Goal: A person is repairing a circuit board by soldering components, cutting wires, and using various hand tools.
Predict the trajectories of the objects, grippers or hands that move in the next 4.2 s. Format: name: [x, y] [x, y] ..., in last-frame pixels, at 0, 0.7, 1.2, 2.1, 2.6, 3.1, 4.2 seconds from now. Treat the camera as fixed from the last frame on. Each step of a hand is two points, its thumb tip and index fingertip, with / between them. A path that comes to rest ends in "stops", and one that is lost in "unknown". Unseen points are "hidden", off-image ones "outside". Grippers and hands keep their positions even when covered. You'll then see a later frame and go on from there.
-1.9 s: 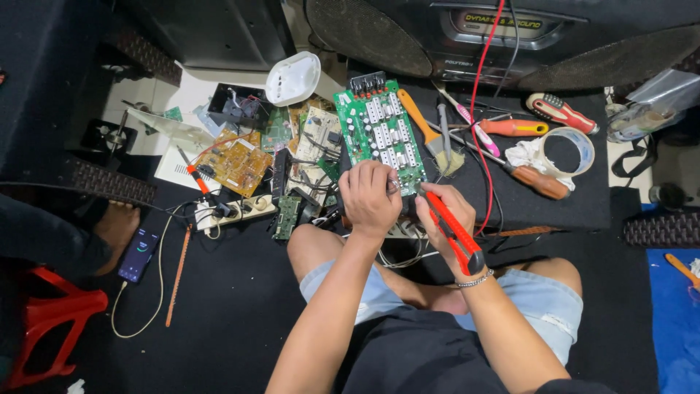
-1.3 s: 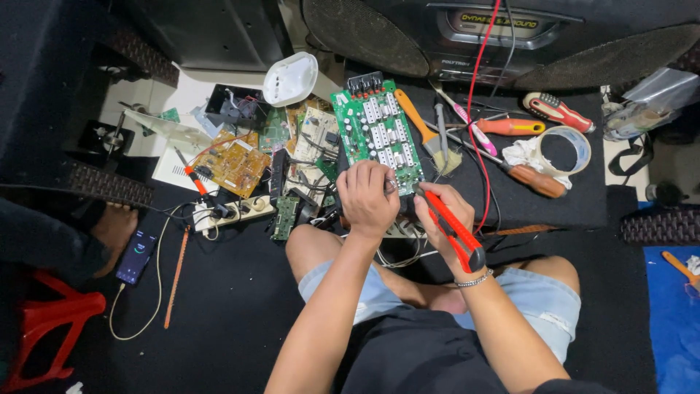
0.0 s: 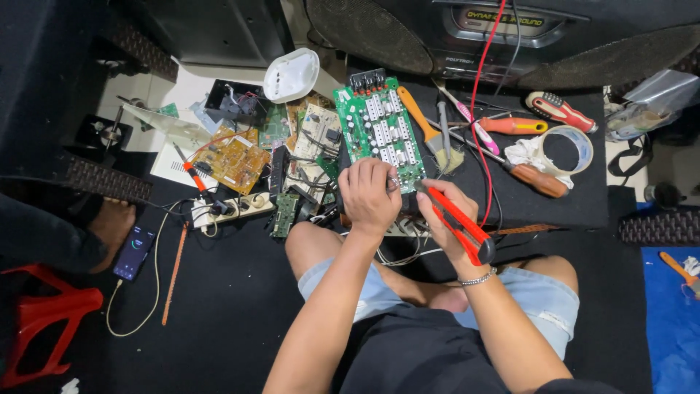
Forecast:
red utility knife: [459, 222] [460, 222] [460, 223] [460, 225] [457, 228] [456, 229] [620, 231]
right hand: [421, 194]/[422, 183] [421, 192]/[422, 182] [420, 193]/[422, 181] [420, 193]/[421, 181] [416, 194]/[419, 182] [416, 196]/[418, 184] [529, 169]/[539, 158]

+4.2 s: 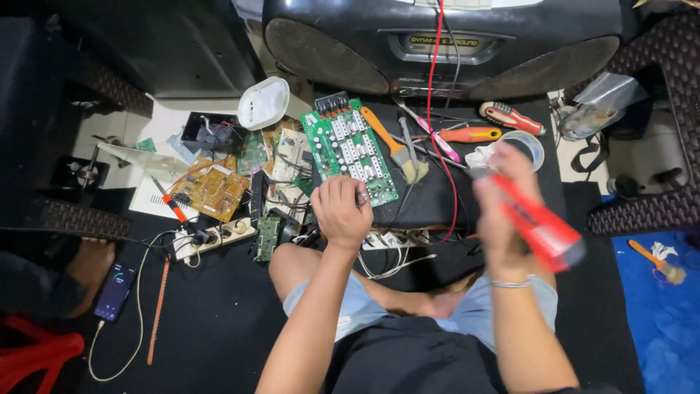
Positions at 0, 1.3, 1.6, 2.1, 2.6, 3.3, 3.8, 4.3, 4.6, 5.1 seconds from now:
red utility knife: [533, 221] [480, 150] stops
pink and white toothbrush: [430, 129] [430, 129] [414, 127] [436, 213] [404, 222] [411, 222] [418, 224] [407, 224] [416, 227] [411, 230]
right hand: [481, 175]/[490, 165] [431, 148]/[440, 138] [433, 139]/[443, 136] [473, 239]/[467, 215] [432, 239]/[420, 227] [438, 238]/[428, 226] [443, 241]/[431, 227] [429, 241]/[417, 228] [435, 246]/[423, 231] [432, 251]/[418, 234]

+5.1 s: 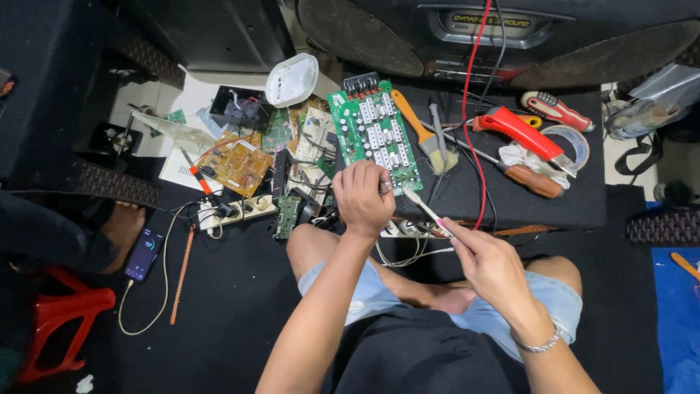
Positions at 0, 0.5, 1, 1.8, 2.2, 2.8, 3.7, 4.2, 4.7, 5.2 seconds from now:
pink and white toothbrush: [436, 218] [444, 209] [440, 208] [448, 210] [517, 141] [465, 141] stops
right hand: [456, 241]/[442, 223] [464, 233]/[453, 217] [458, 230]/[447, 217] [463, 233]/[453, 217] [520, 169]/[527, 145] [429, 185]/[425, 178] [424, 187]/[427, 186] [428, 183]/[429, 183] [430, 189]/[426, 186] [460, 183]/[452, 174]

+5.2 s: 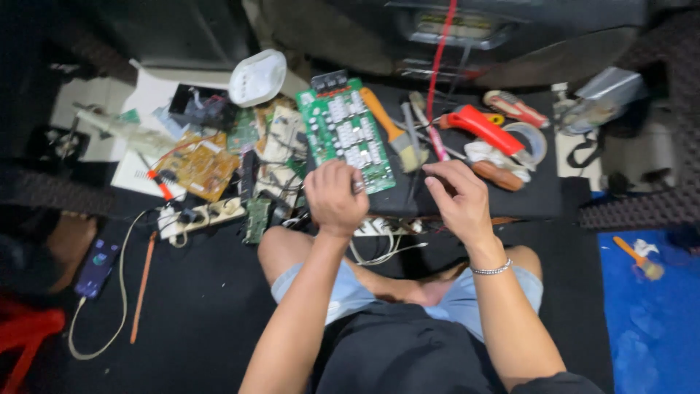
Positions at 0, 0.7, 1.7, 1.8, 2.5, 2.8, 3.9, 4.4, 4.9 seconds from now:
metal tweezers: hidden hidden [443, 94] [463, 86] [418, 186] [416, 184] stops
left hand: [359, 170]/[356, 172] [362, 165]/[360, 168] [362, 168]/[358, 171] [361, 167]/[356, 172] [361, 169]/[358, 171] [360, 170]/[359, 172] [377, 204]/[374, 210] [383, 194]/[373, 204] [384, 197]/[374, 206]
right hand: [430, 178]/[423, 170] [446, 160]/[447, 152] [452, 116]/[451, 105] [468, 107]/[466, 98] [429, 194]/[425, 192] [425, 190]/[423, 191] stops

